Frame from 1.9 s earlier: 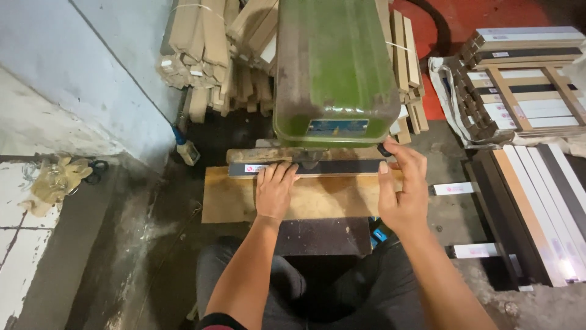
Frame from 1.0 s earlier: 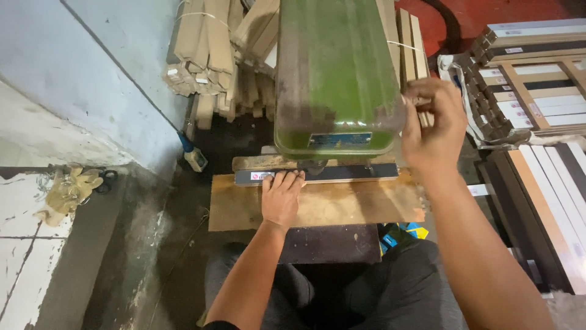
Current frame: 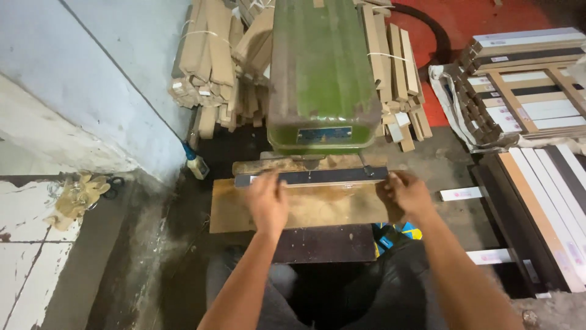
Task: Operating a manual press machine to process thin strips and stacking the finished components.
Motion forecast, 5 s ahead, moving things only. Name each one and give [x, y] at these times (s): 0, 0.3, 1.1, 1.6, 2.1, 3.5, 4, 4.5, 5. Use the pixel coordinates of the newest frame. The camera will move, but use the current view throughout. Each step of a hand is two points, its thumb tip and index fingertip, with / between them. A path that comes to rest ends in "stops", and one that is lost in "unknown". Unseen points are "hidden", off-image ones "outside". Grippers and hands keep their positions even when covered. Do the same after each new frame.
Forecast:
black-faced wooden strips with label: [311, 177] [311, 178] [345, 176] [345, 175] [342, 176] stops
press feed lever with black knob: [368, 169] [368, 169] [368, 169] [368, 169] [368, 169] [374, 153] [372, 154] [372, 154] [381, 136]
left hand: [281, 182]/[274, 173] [238, 183]/[234, 187] [269, 182]/[269, 184] [269, 183]/[268, 184] [302, 197]/[296, 180] [301, 196]/[299, 178] [305, 196]/[303, 179] stops
right hand: [391, 175]/[392, 177] [392, 175]/[389, 176] [425, 178]/[423, 179] [423, 177]/[422, 178] [381, 168]/[377, 174] [380, 164]/[379, 148] [379, 170]/[375, 153] [377, 169]/[373, 154] [384, 141]/[381, 133]

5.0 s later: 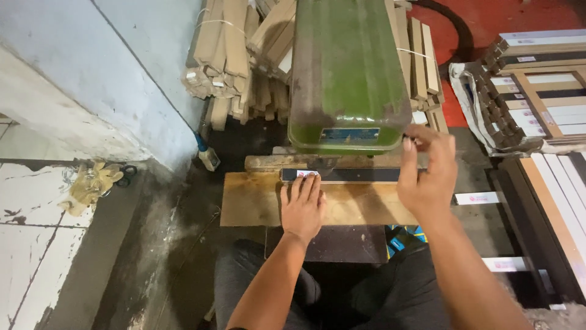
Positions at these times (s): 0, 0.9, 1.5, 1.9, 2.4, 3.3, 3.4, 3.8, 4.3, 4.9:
black-faced wooden strips with label: [356, 175] [358, 176] [364, 175] [396, 175] [394, 176] stops
press feed lever with black knob: [409, 138] [383, 172] [383, 172] [383, 172] [383, 172] [383, 172] [383, 172] [400, 163] [411, 85] [399, 159]
left hand: [322, 194]/[319, 178] [320, 195]/[318, 177] [285, 179]/[286, 181] [312, 178]/[316, 180] stops
right hand: [411, 143]/[408, 134] [418, 174]/[405, 179] [448, 178]/[446, 178] [480, 180]/[479, 179] [473, 178]/[477, 177] [456, 170]/[467, 164] [426, 168]/[424, 165] [371, 153]/[377, 162] [399, 88]/[389, 78] [400, 176]/[402, 156]

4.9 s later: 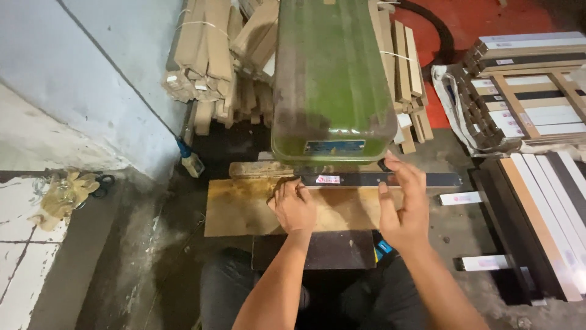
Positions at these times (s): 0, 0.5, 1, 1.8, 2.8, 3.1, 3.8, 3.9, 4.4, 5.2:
black-faced wooden strips with label: [377, 180] [378, 179] [377, 179] [379, 179] [340, 190] [281, 189] [276, 182] stops
press feed lever with black knob: [385, 165] [385, 163] [390, 154] [389, 127] [373, 176] [373, 176] [373, 176] [373, 176] [373, 176] [396, 171]
left hand: [300, 185]/[301, 183] [300, 184]/[301, 183] [301, 180]/[300, 186] [302, 180]/[299, 184] [261, 193]/[262, 195] [198, 197]/[198, 198] [193, 186]/[193, 186] [193, 186]/[191, 185] [299, 192]/[296, 179] [300, 188]/[296, 180]
right hand: [386, 182]/[388, 162] [386, 182]/[387, 163] [391, 161]/[387, 153] [386, 115]/[362, 120] [424, 197]/[425, 194] [361, 192]/[361, 187] [356, 183]/[356, 181] [355, 183]/[355, 180] [357, 185]/[357, 181] [377, 170]/[375, 180]

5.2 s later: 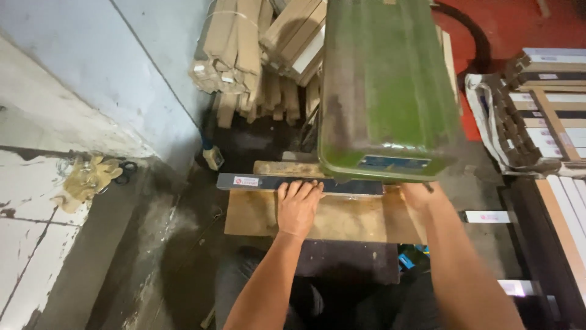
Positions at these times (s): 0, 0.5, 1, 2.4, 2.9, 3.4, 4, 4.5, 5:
black-faced wooden strips with label: [299, 185] [299, 186] [298, 188] [301, 187] [302, 187] [301, 188] [264, 187] stops
press feed lever with black knob: [427, 186] [463, 112] [431, 186] [459, 116] [407, 189] stops
left hand: [324, 195]/[321, 187] [318, 194]/[321, 187] [323, 195]/[320, 187] [319, 195]/[324, 187] [323, 198]/[322, 186] [228, 187]/[215, 185] [189, 191]/[179, 190] [193, 184]/[177, 183] [324, 209]/[321, 189]
right hand: [405, 184]/[402, 193] [438, 113]/[427, 108] [430, 201]/[430, 186] [431, 119]/[446, 103] [401, 190]/[411, 180] [384, 200]/[382, 198] [348, 194]/[346, 193] [349, 195]/[348, 194] [387, 202]/[384, 210]

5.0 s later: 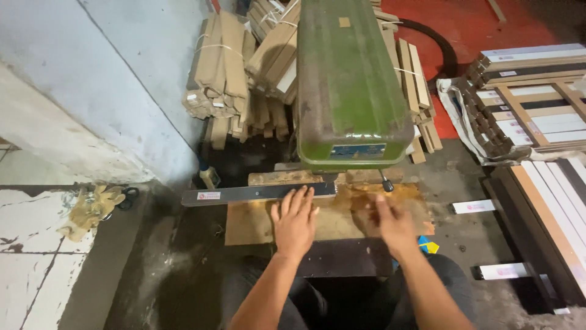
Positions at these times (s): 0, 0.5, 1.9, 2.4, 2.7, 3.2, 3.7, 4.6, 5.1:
black-faced wooden strips with label: [259, 193] [260, 193] [262, 194] [261, 194] [260, 194] [260, 193] [259, 194] [300, 203] [370, 192]
press feed lever with black knob: [386, 183] [391, 181] [399, 169] [399, 169] [407, 158] [410, 110] [389, 184] stops
left hand: [315, 208]/[311, 190] [316, 210]/[315, 192] [317, 211]/[319, 191] [318, 210]/[320, 191] [318, 211]/[319, 192] [318, 211]/[319, 192] [316, 212]/[318, 192] [242, 214]/[218, 204] [308, 203]/[300, 188]
right hand: [370, 193]/[370, 203] [374, 173]/[369, 184] [406, 185]/[402, 167] [406, 183]/[401, 167] [410, 164]/[405, 152] [398, 109]/[400, 99] [382, 194]/[375, 199] [379, 202]/[383, 205] [448, 191]/[451, 191]

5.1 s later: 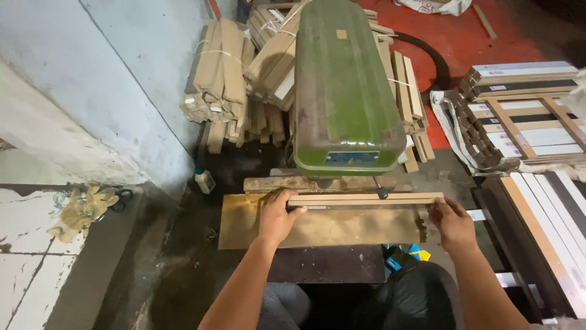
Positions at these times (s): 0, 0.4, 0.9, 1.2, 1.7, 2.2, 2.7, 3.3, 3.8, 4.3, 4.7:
black-faced wooden strips with label: [365, 200] [366, 197] [368, 198] [369, 198] [367, 198] [365, 194] [365, 193] [367, 193] [364, 193] [360, 203] [286, 210]
press feed lever with black knob: [382, 192] [382, 192] [379, 193] [395, 188] [383, 193] [382, 194] [383, 193] [394, 189] [382, 192] stops
left hand: [304, 210]/[296, 194] [307, 205]/[302, 191] [302, 206]/[302, 190] [301, 207]/[302, 191] [302, 208]/[302, 190] [299, 202]/[296, 190] [300, 202]/[296, 190] [299, 203]/[297, 191] [300, 202]/[297, 192] [296, 212]/[287, 198] [219, 217]/[212, 205]
right hand: [441, 200]/[444, 200] [440, 197]/[447, 196] [380, 195]/[378, 192] [382, 193]/[384, 202] [384, 209]/[375, 211] [366, 209]/[362, 194] [387, 191]/[379, 200] [374, 197]/[380, 203] [417, 201]/[407, 186] [432, 215]/[426, 200] [356, 218]/[354, 203]

